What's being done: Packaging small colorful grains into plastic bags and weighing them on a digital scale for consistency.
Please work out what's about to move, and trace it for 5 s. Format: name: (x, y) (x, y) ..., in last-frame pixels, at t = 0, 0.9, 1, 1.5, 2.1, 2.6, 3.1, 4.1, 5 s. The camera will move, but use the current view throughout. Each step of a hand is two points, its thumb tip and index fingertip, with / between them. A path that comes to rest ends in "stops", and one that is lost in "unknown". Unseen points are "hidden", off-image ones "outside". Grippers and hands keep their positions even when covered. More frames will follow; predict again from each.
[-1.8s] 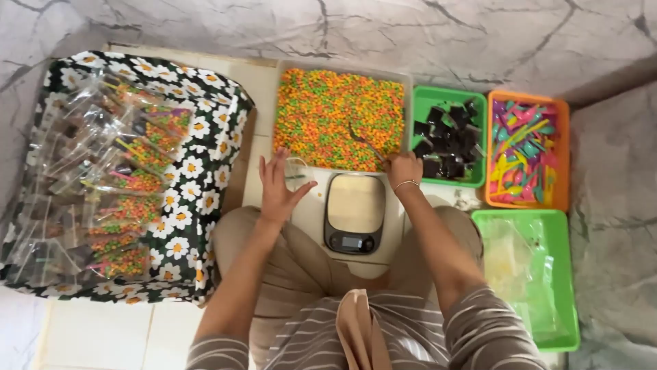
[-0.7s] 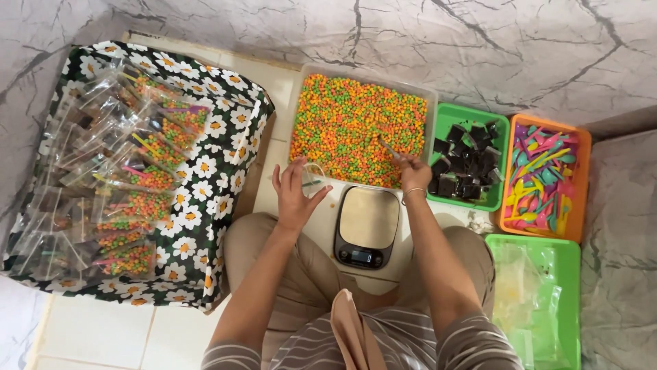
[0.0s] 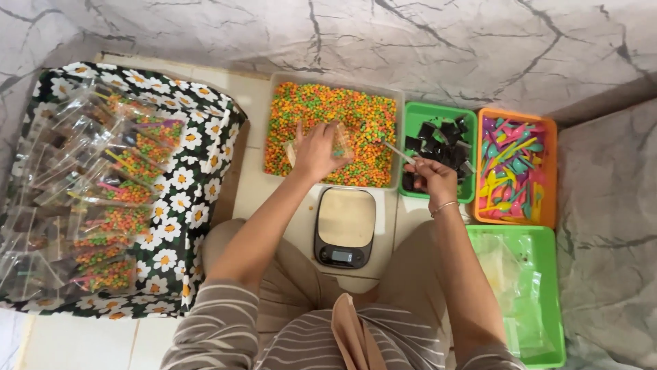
metal spoon: (395, 150) (379, 145) (381, 140) (364, 177) (389, 149) (373, 145) (378, 179) (365, 148) (322, 108)
small clear zip bag: (334, 144) (341, 140) (326, 131) (308, 138) (336, 150) (331, 142) (318, 144) (347, 147) (275, 118)
left hand: (347, 161)/(336, 124) (356, 155)/(343, 125) (340, 138)/(326, 114) (326, 149)/(306, 116) (345, 168)/(340, 129) (345, 152)/(333, 125) (331, 158)/(317, 124) (364, 157)/(351, 129) (291, 125)/(266, 96)
right hand: (420, 163)/(417, 159) (400, 160)/(399, 156) (413, 157)/(410, 152) (377, 174)/(375, 173) (423, 152)/(418, 150) (406, 156)/(398, 152) (396, 178)/(395, 176) (381, 157)/(378, 152) (335, 109)/(334, 111)

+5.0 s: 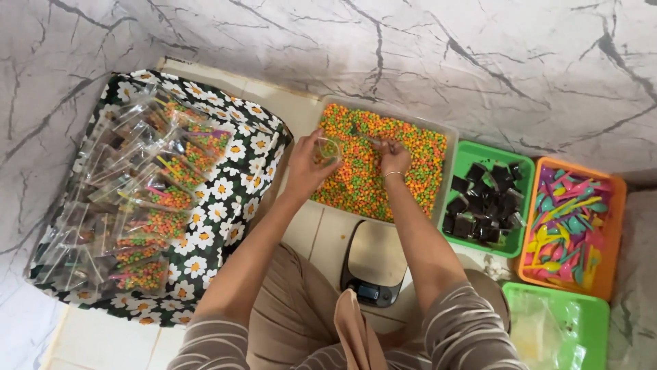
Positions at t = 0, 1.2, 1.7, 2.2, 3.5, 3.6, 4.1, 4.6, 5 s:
metal spoon: (370, 139) (417, 156) (417, 159) (422, 158) (435, 155) (432, 154) (412, 184) hidden hidden
small clear zip bag: (326, 151) (394, 160) (381, 165) (372, 154) (383, 153) (383, 152) (383, 156) (413, 164) (410, 182)
left hand: (341, 160)/(321, 128) (405, 173)/(401, 133) (404, 177)/(398, 129) (389, 155)/(374, 127) (398, 166)/(378, 133) (401, 166)/(381, 132) (407, 165)/(380, 134) (399, 201)/(392, 166) (397, 221)/(395, 177)
right hand: (383, 142)/(382, 143) (431, 151)/(429, 152) (436, 153)/(433, 153) (457, 173)/(445, 169) (471, 167)/(466, 162) (468, 169)/(464, 163) (419, 183)/(432, 170) (415, 187)/(415, 173) (416, 202)/(415, 193)

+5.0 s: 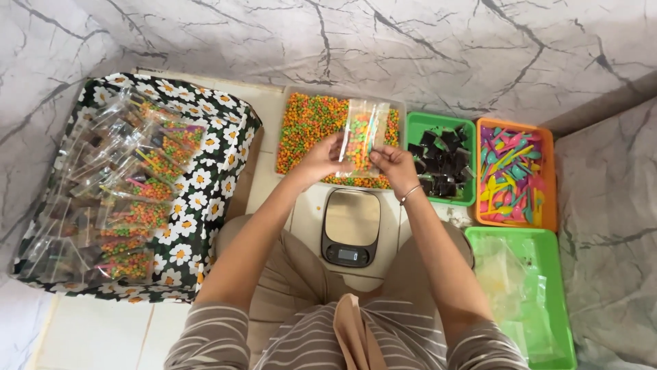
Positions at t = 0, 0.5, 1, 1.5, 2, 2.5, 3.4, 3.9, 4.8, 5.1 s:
small clear zip bag: (362, 138) (355, 155) (356, 157) (354, 157) (355, 157) (374, 146) (368, 161) (358, 164) (370, 144) (372, 144)
left hand: (355, 171)/(350, 136) (356, 146)/(350, 148) (357, 149)/(352, 152) (354, 148)/(349, 151) (359, 152)/(352, 148) (383, 145)/(382, 123) (372, 152)/(368, 151) (359, 153)/(356, 156) (372, 151)/(369, 128) (384, 148)/(372, 138)
right hand: (370, 155)/(370, 148) (369, 158)/(372, 145) (378, 153)/(383, 144) (367, 159)/(371, 149) (373, 159)/(375, 146) (387, 150)/(390, 139) (388, 147)/(406, 136) (377, 152)/(386, 143) (388, 146)/(390, 138) (392, 146)/(395, 138)

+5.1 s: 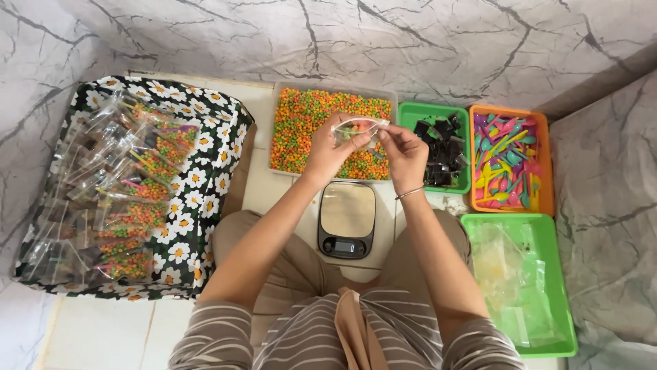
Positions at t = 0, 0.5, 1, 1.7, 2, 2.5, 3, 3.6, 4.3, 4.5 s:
small clear zip bag: (357, 134) (352, 169) (354, 200) (356, 204) (356, 204) (358, 204) (358, 204) (376, 193) (385, 183) (388, 168)
left hand: (370, 137)/(358, 128) (361, 157)/(354, 146) (284, 188)/(281, 177) (299, 196)/(297, 186) (304, 195)/(303, 189) (351, 194)/(339, 197) (348, 200)/(345, 197) (368, 194)/(366, 192) (400, 209)/(375, 157) (404, 187)/(381, 154)
right hand: (380, 135)/(382, 127) (369, 177)/(371, 171) (369, 205)/(370, 202) (413, 192)/(416, 192) (410, 193)/(412, 193) (409, 193)/(411, 193) (406, 193)/(407, 192) (397, 191)/(399, 188) (393, 188)/(395, 184) (393, 186)/(397, 179)

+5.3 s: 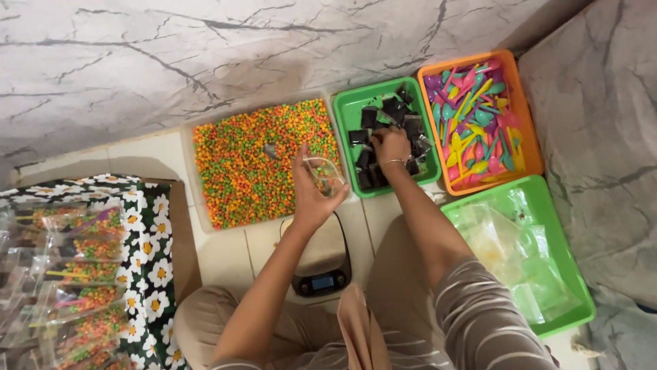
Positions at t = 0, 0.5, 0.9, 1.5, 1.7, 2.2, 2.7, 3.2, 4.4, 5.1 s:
small clear zip bag: (324, 176) (304, 177) (302, 178) (311, 174) (329, 165) (371, 183) (375, 203) (339, 209) (348, 237) (329, 241)
dark chocolate sachet: hidden hidden hidden (377, 136) (365, 145) (400, 158) (402, 181) (395, 200) (409, 227) (389, 212)
crumpled white tissue: (435, 194) (435, 194) (435, 194) (435, 194) (435, 194) (435, 194) (423, 182) (417, 209) (433, 225) (411, 225)
left hand: (349, 185)/(304, 144) (280, 174)/(309, 163) (303, 159)/(306, 160) (320, 158)/(324, 149) (350, 151)/(342, 139) (392, 168)/(388, 163) (392, 186)/(388, 181) (399, 209)/(402, 198) (406, 224)/(404, 220) (397, 228)/(392, 221)
right hand: (371, 140)/(377, 135) (367, 138)/(372, 136) (364, 135)/(371, 137) (371, 136)/(374, 130) (376, 136)/(378, 126) (415, 164)/(420, 154) (421, 188)/(424, 175) (423, 210)/(416, 184) (420, 233)/(423, 210) (396, 237)/(394, 202)

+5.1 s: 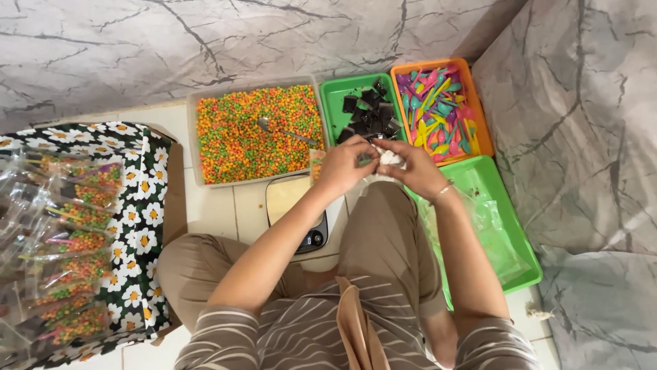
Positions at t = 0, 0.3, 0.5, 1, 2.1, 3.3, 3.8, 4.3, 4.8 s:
small clear zip bag: (320, 166) (342, 174) (340, 168) (331, 167) (319, 185) (282, 204) (278, 206) stops
dark chocolate sachet: (372, 152) (369, 165) (361, 142) (351, 140) (334, 165) (285, 193) (281, 203) (283, 208) (289, 205)
crumpled white tissue: (389, 157) (387, 163) (398, 167) (404, 165) (372, 182) stops
left hand: (378, 166)/(374, 161) (372, 162)/(370, 160) (356, 143)/(355, 142) (348, 142)/(345, 141) (330, 166)/(326, 165) (313, 206)/(274, 184) (307, 206)/(267, 174) (309, 205)/(263, 177) (312, 210)/(274, 171)
right hand: (377, 174)/(376, 145) (382, 176)/(381, 163) (392, 180)/(392, 169) (398, 166)/(405, 168) (344, 165)/(341, 154) (299, 186)/(294, 182) (290, 195)/(288, 198) (301, 213)/(287, 204) (311, 218)/(295, 207)

